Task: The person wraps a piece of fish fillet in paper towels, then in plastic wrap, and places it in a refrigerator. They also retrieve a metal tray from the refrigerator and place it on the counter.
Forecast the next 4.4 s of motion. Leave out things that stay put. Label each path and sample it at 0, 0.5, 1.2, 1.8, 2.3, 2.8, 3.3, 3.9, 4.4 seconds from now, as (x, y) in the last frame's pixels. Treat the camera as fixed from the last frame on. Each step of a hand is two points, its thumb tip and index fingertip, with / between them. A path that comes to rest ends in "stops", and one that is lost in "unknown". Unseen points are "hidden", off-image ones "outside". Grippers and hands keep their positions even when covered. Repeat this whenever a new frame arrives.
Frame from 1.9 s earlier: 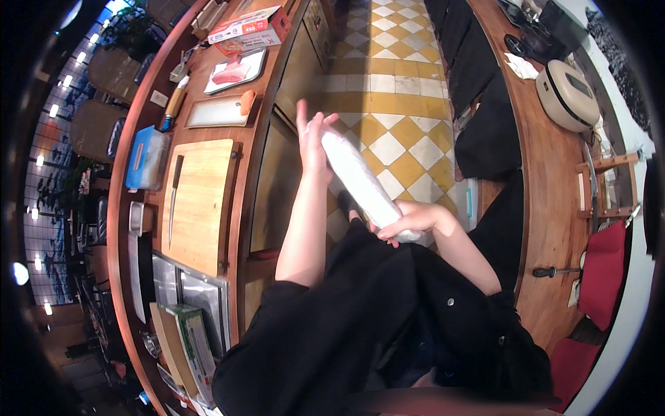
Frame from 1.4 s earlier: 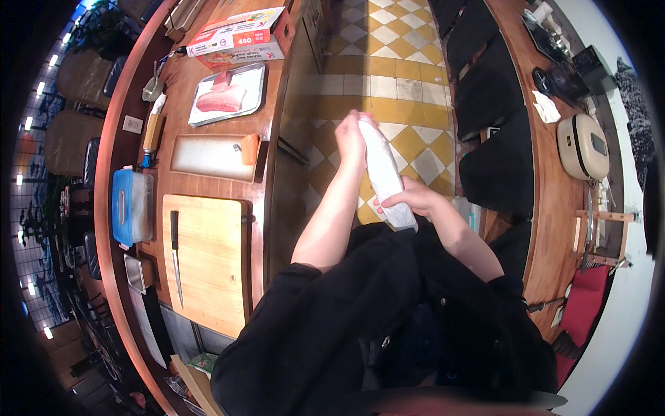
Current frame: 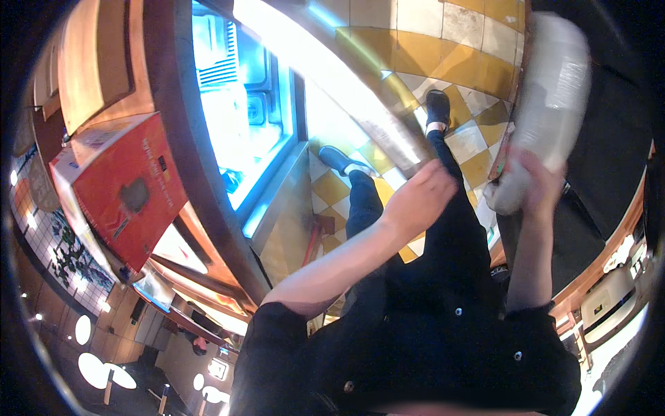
white plastic-wrapped fish fillet: (545, 109) (423, 99) (321, 109) (256, 36) stops
steel refrigerator door: (332, 78) (426, 49) (426, 49) (393, 24) (331, 50) (310, 144) (360, 44) (360, 35) (370, 31)
orange salmon piece: (231, 310) (231, 310) (231, 310) (231, 310) (231, 310) (230, 297) (228, 287) (229, 272) (221, 266)
left hand: (441, 202)/(445, 185) (423, 178)/(435, 173) (317, 102)/(317, 103) (333, 135)/(327, 134) (339, 251)/(345, 245) (242, 299)/(220, 290) (243, 287)/(213, 282) (228, 275)/(213, 274) (221, 268)/(213, 267)

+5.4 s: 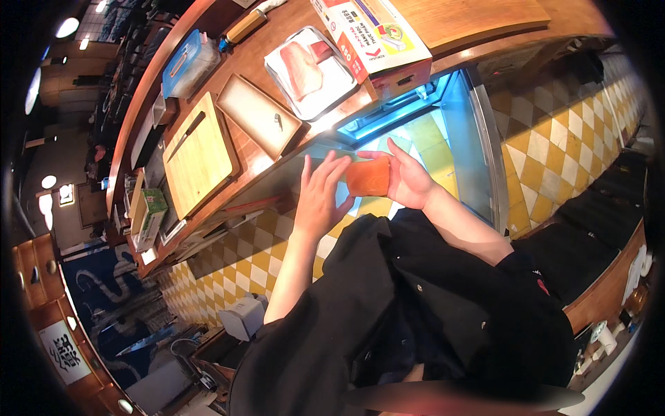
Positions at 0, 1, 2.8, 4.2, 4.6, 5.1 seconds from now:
steel refrigerator door: hidden (289, 164) (287, 227) stops
orange salmon piece: (368, 177) (377, 194) (366, 170) (339, 163) (340, 174) (372, 166)
flat steel tray lid: hidden hidden (274, 166) (253, 154) (258, 156) (259, 159)
left hand: (349, 195)/(347, 162) (335, 156)/(322, 150) (309, 214)/(307, 211) (253, 163)/(249, 160) (255, 165)/(251, 162) (261, 167)/(252, 164)
right hand: (394, 138)/(359, 153) (383, 180)/(367, 170) (367, 174)/(362, 171) (335, 166)/(334, 161) (335, 178)/(334, 172) (367, 169)/(367, 164)

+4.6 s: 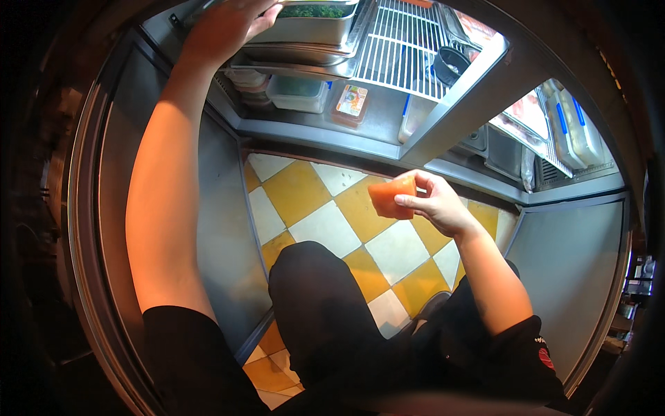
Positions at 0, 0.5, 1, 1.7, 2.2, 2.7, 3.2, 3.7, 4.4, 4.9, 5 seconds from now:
orange salmon piece: (393, 198) (429, 223) (425, 229) (425, 226) (423, 223) (430, 224) (418, 217) (435, 203) (441, 216) (435, 220) (436, 225)
flat steel tray lid: (301, 3) (295, 7) (277, 9) (275, 11) (275, 20) (291, 42) (376, 198) (373, 230) (352, 222) stops
steel pan of green herbs: (303, 23) (303, 23) (283, 34) (284, 37) (287, 53) (282, 127) (371, 220) (368, 244) (350, 234) stops
left hand: (271, 13)/outside (277, 28)/(271, 4) (246, 9)/(237, 23) (252, 15)/(250, 27) (240, 28)/(253, 34) (222, 91)/(230, 89) (288, 296)/(293, 269) (335, 268)/(334, 262) (339, 254)/(338, 251) (293, 45)/(296, 38) (304, 13)/(301, 8)
right hand: (399, 199)/(397, 185) (431, 225)/(430, 216) (424, 235)/(424, 226) (425, 234)/(424, 225) (425, 232)/(424, 224) (429, 232)/(427, 224) (421, 225)/(418, 218) (437, 206)/(436, 204) (441, 223)/(441, 215) (437, 230)/(437, 220) (436, 234)/(437, 225)

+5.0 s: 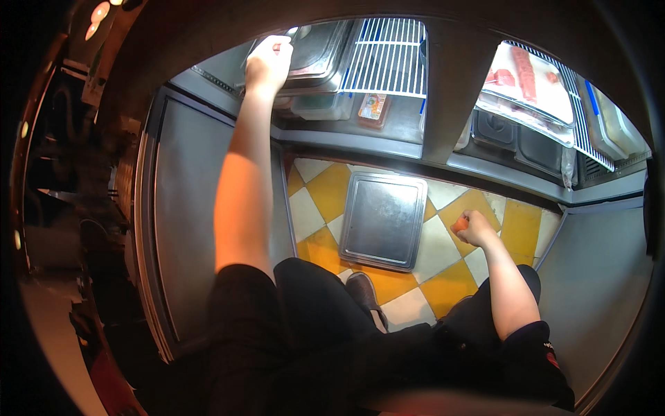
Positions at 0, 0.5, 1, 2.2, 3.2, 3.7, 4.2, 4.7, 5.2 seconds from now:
orange salmon piece: (460, 225) (470, 247) (460, 243) hidden hidden hidden hidden hidden hidden
flat steel tray lid: (384, 220) (384, 220) (384, 220) (384, 220) (385, 221) (387, 223) (378, 223) (323, 195) (288, 206)
steel pan of green herbs: (382, 230) (382, 230) (382, 230) (382, 230) (384, 231) (387, 233) (381, 232) (329, 203) (296, 214)
steel pan lid with recessed handle: (301, 42) (290, 45) (265, 53) (271, 57) (293, 41) stops
left hand: (286, 46)/(286, 41) (282, 23)/(281, 16) (267, 34)/(267, 25) (268, 27)/(265, 19) (349, 234)/(342, 234) (356, 247)/(348, 249) (338, 255)/(337, 258) (297, 250)/(302, 251) (251, 279)/(262, 271)
right hand: (460, 234)/(463, 225) (469, 257)/(472, 248) (459, 252)/(463, 242) (381, 177)/(387, 167) (408, 246)/(423, 240) (411, 237)/(425, 240) (403, 232)/(410, 234) (349, 204)/(355, 191) (320, 204)/(332, 194)

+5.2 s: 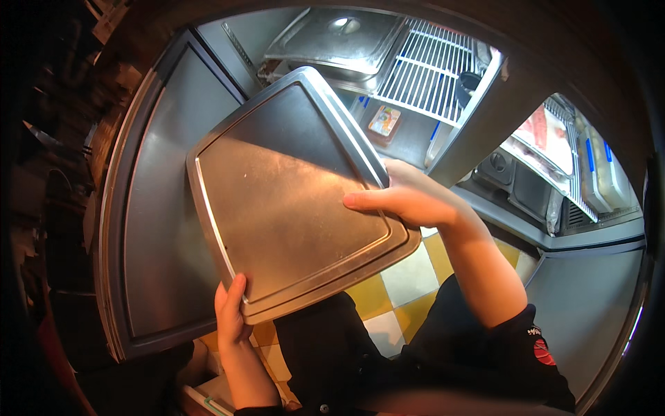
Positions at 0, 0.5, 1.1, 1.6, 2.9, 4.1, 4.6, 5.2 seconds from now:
steel refrigerator door: (587, 312) (587, 312) (587, 312) (587, 312) (601, 329) hidden hidden hidden
flat steel tray lid: (296, 198) (298, 113) (320, 62) (325, 57) hidden hidden hidden hidden
steel pan of green herbs: (303, 208) (303, 133) (317, 93) (325, 82) hidden hidden hidden hidden
left hand: (234, 273)/(246, 267) (211, 175)/(226, 168) (240, 64)/(254, 67) (273, 76)/(284, 80) (155, 298)/(147, 297) outside/(546, 43) outside (560, 12)/(541, 13)
right hand: (351, 200)/(357, 194) (379, 114)/(377, 128) (381, 106)/(402, 68) unknown

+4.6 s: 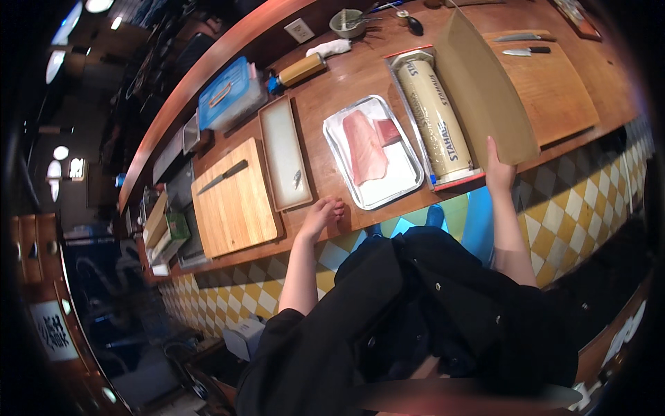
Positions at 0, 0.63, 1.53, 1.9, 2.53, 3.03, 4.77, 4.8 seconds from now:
red and white plastic wrap box: (442, 116) (444, 122) (439, 124) (439, 124) (422, 109) (395, 92) (388, 98) (388, 98)
metal tray with fish fillets on paper towel: (372, 152) (374, 154) (371, 191) (380, 180) (381, 189) (386, 186) (406, 178) (406, 178)
roll of clear plastic wrap: (434, 116) (440, 120) (446, 119) (446, 119) (429, 105) (396, 84) (385, 89) (385, 88)
left hand: (334, 201)/(338, 199) (352, 168)/(348, 162) (334, 167)/(342, 162) (342, 156)/(347, 152) (335, 181)/(336, 179) (352, 218)/(354, 221) (329, 75)/(322, 72) (327, 68)/(321, 66)
right hand: (489, 140)/(497, 133) (503, 134)/(514, 130) (416, 207)/(437, 198) (440, 202)/(460, 199) (470, 152)/(488, 137) (456, 100)/(459, 77) (434, 45)/(440, 40) (436, 37)/(441, 34)

